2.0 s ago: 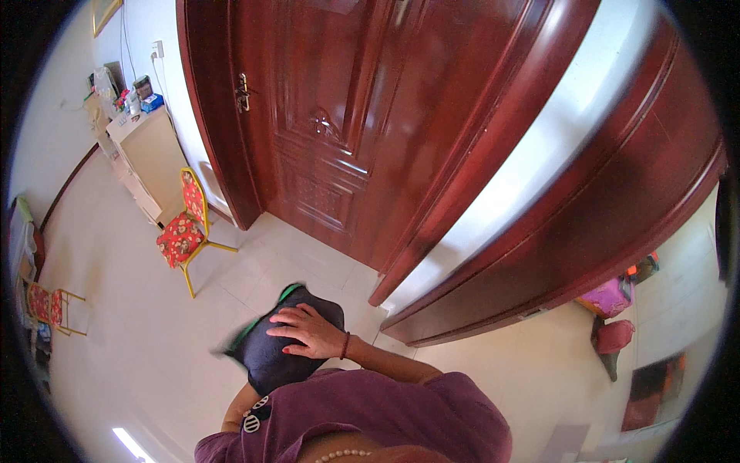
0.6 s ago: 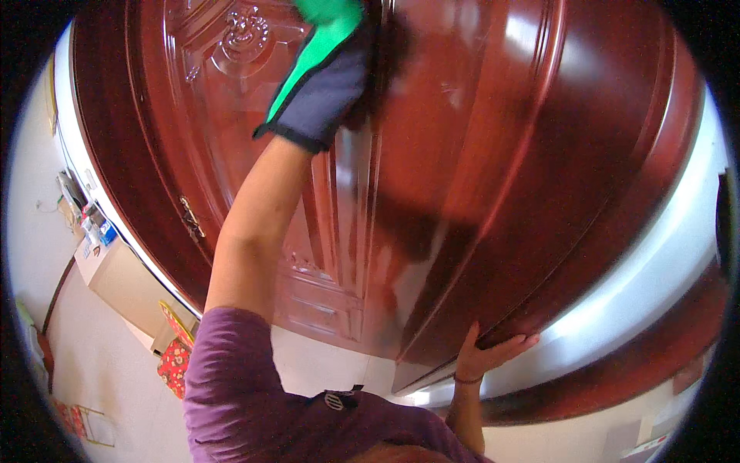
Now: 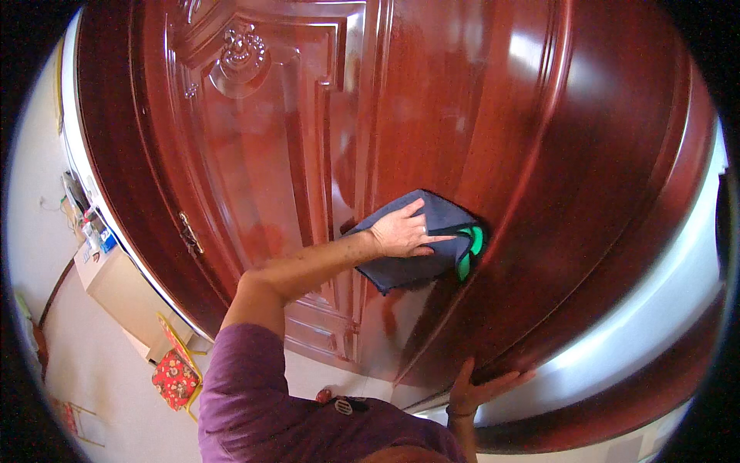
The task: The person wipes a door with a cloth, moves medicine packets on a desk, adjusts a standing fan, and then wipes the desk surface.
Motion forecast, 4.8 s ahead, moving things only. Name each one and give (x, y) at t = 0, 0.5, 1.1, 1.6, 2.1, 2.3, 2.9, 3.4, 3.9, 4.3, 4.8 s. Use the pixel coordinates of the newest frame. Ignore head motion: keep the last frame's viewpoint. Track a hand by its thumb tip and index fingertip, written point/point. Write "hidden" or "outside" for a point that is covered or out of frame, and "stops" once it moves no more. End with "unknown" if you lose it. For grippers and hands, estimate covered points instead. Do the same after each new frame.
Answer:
grey and green cleaning cloth: (414, 241) (450, 16) (434, 180) (421, 223) (359, 130) (351, 138) (267, 162) (204, 132) (200, 42) outside outside
left hand: (429, 254)/(454, 233) outside (455, 196)/(472, 155) (445, 235)/(469, 211) (379, 125)/(387, 86) (368, 133)/(376, 95) (273, 154)/(268, 131) (207, 121)/(200, 108) (185, 20)/(182, 21) outside outside

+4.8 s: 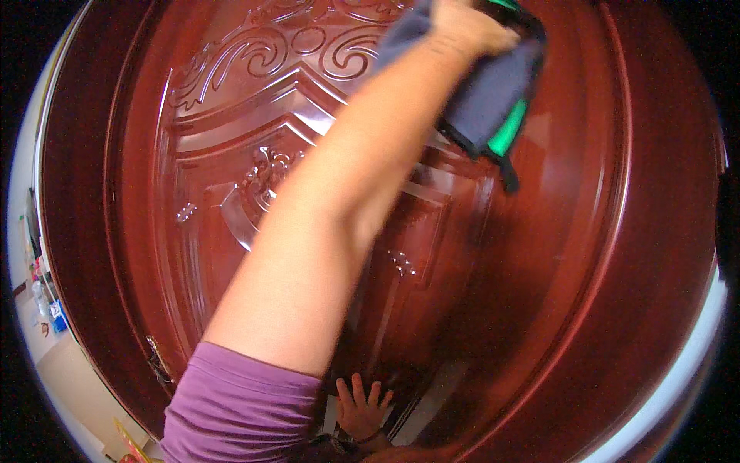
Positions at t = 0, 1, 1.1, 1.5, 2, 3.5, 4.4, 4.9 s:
grey and green cleaning cloth: (480, 75) (168, 104) (175, 90) (333, 28) (479, 94) (267, 5) (584, 137) (581, 224)
left hand: (507, 32)/(492, 5) (160, 88)/(149, 89) (169, 79)/(159, 81) outside (532, 96)/(526, 59) (250, 10)/(244, 5) (618, 120)/(618, 95) (617, 225)/(624, 193)
right hand: (337, 401)/(336, 383) (360, 409)/(365, 383) (355, 408)/(365, 379) (356, 400)/(366, 372) (314, 378)/(312, 359) (366, 411)/(372, 385) (433, 413)/(430, 402) (502, 408)/(502, 395)

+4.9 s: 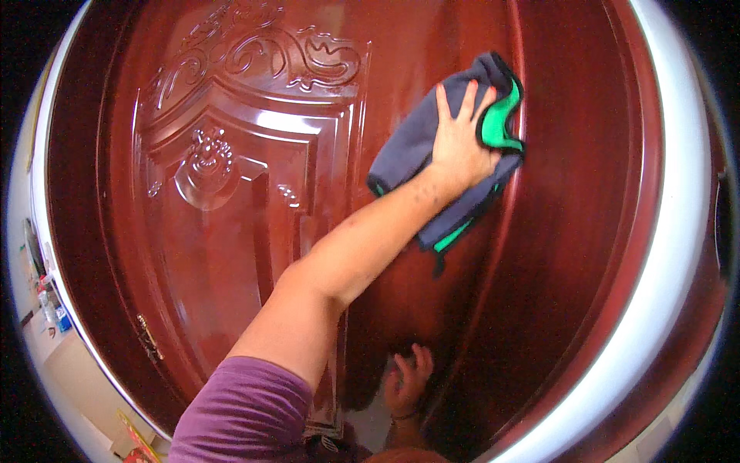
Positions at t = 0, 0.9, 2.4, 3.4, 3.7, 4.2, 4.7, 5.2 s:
grey and green cleaning cloth: (451, 150) (388, 272) (390, 147) (371, 320) (346, 179) (354, 229) (348, 341) (317, 395)
left hand: (507, 146)/(509, 108) (427, 276)/(430, 238) (436, 72)/(430, 44) (389, 323)/(409, 302) (386, 125)/(391, 96) (385, 186)/(372, 152) (367, 347)/(360, 335) (330, 399)/(322, 376)
right hand: (398, 365)/(398, 351) (442, 377)/(442, 366) (425, 380)/(425, 369) (418, 382)/(417, 373) (422, 379)/(419, 369) (418, 382)/(415, 371) stops

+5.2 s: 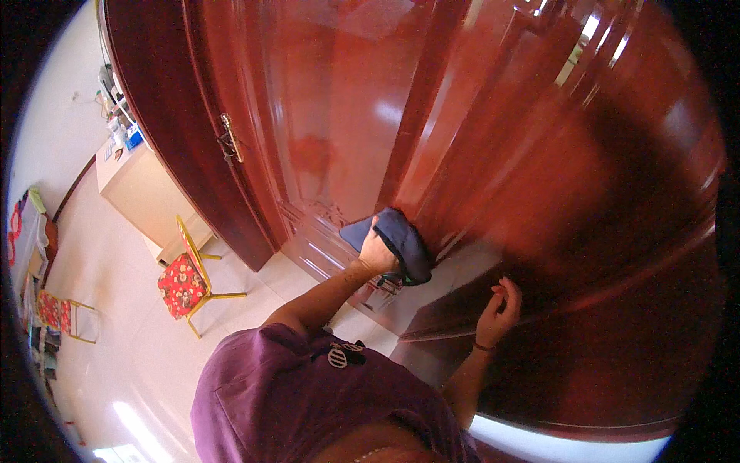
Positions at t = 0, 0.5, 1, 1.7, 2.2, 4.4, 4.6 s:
grey and green cleaning cloth: (393, 245) (439, 99) (435, 85) (377, 244) (480, 100) (367, 331) (324, 320)
left hand: (404, 255)/(408, 227) (454, 73)/(449, 33) (453, 61)/(445, 22) (387, 250)/(389, 227) (510, 104)/(506, 62) (356, 317)/(367, 300) (308, 328)/(317, 312)
right hand: (501, 292)/(504, 279) (503, 294)/(506, 281) (503, 293)/(504, 282) (495, 289)/(495, 278) (480, 286)/(484, 274) (382, 330)/(384, 321) (335, 320)/(339, 308)

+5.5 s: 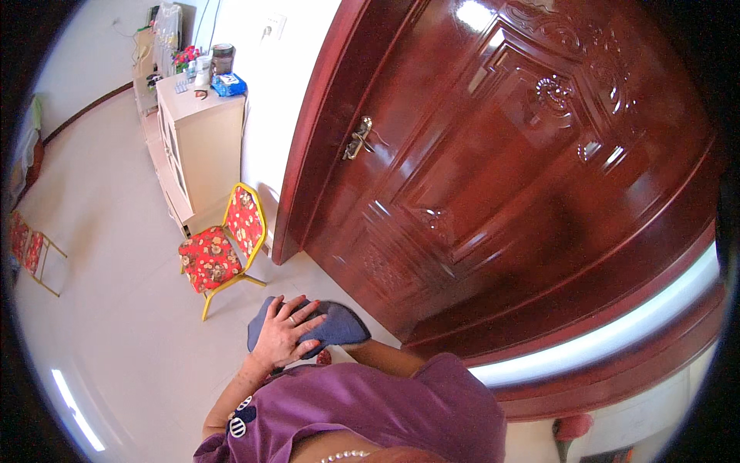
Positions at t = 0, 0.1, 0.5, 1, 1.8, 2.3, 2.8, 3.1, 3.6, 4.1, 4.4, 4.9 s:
grey and green cleaning cloth: (312, 328) (292, 329) (269, 329) (226, 240) (191, 170) (189, 141) (193, 136) (192, 138) (190, 141) (191, 144) (190, 146) (179, 135)
left hand: (318, 343)/(321, 316) (311, 346)/(313, 315) (258, 331)/(250, 299) (205, 295)/(199, 281) (139, 268)/(137, 257) (85, 254)/(87, 244) (96, 182)/(100, 177) (130, 123)/(133, 114) (167, 109)/(176, 99) (166, 112)/(175, 104) (165, 105)/(175, 94) (164, 111)/(175, 101)
right hand: (309, 339)/(296, 318) (301, 358)/(282, 328) (251, 339)/(237, 310) (212, 237)/(217, 235) (185, 167)/(187, 163) (180, 137)/(197, 117) (191, 129)/(207, 118) (191, 134)/(208, 122) (189, 141)/(208, 127) (194, 141)/(210, 132) (194, 142)/(211, 134) (177, 137)/(190, 128)

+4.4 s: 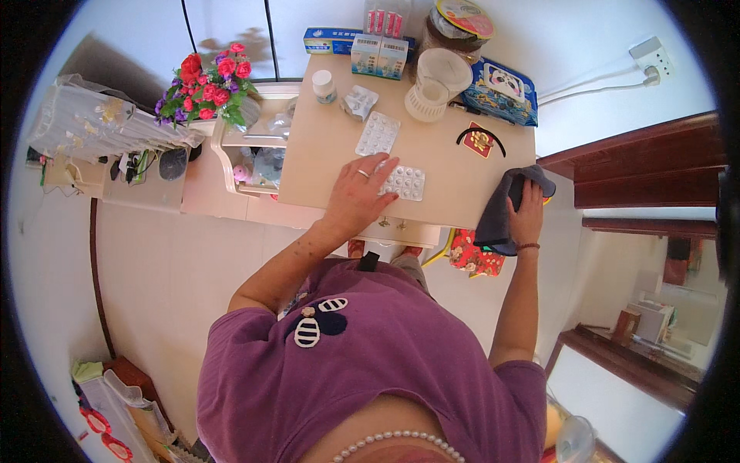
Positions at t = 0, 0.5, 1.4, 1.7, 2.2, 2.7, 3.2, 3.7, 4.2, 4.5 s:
grey and green cleaning cloth: (509, 208) (495, 216) (491, 211) (488, 215) (488, 214) (409, 186) (412, 185) (435, 195) (356, 178) (339, 175)
silver pill blister pack: (402, 182) (404, 182) (385, 162) (391, 165) (393, 164) (354, 166) (346, 183) (341, 196) (289, 176) (238, 171)
silver pill blister pack: (378, 135) (378, 135) (378, 127) (387, 134) (395, 140) (356, 156) (346, 173) (341, 191) (290, 172) (239, 166)
small crumpled foil medicine packet: (360, 102) (360, 102) (360, 102) (360, 102) (360, 102) (360, 102) (360, 102) (360, 102) (360, 102) (341, 84)
left hand: (392, 196)/(395, 163) (397, 202)/(402, 169) (375, 178)/(361, 135) (379, 183)/(378, 150) (383, 182)/(385, 152) (345, 194)/(346, 169) (363, 212)/(365, 155) (340, 221)/(360, 196) (302, 174)/(299, 148) (241, 169)/(239, 150)
right hand: (504, 197)/(528, 177) (485, 217)/(506, 195) (473, 221)/(495, 200) (476, 217)/(502, 199) (469, 220)/(494, 198) (374, 219)/(382, 187) (392, 216)/(395, 178) (416, 225)/(416, 188) (336, 215)/(327, 179) (315, 190)/(308, 153)

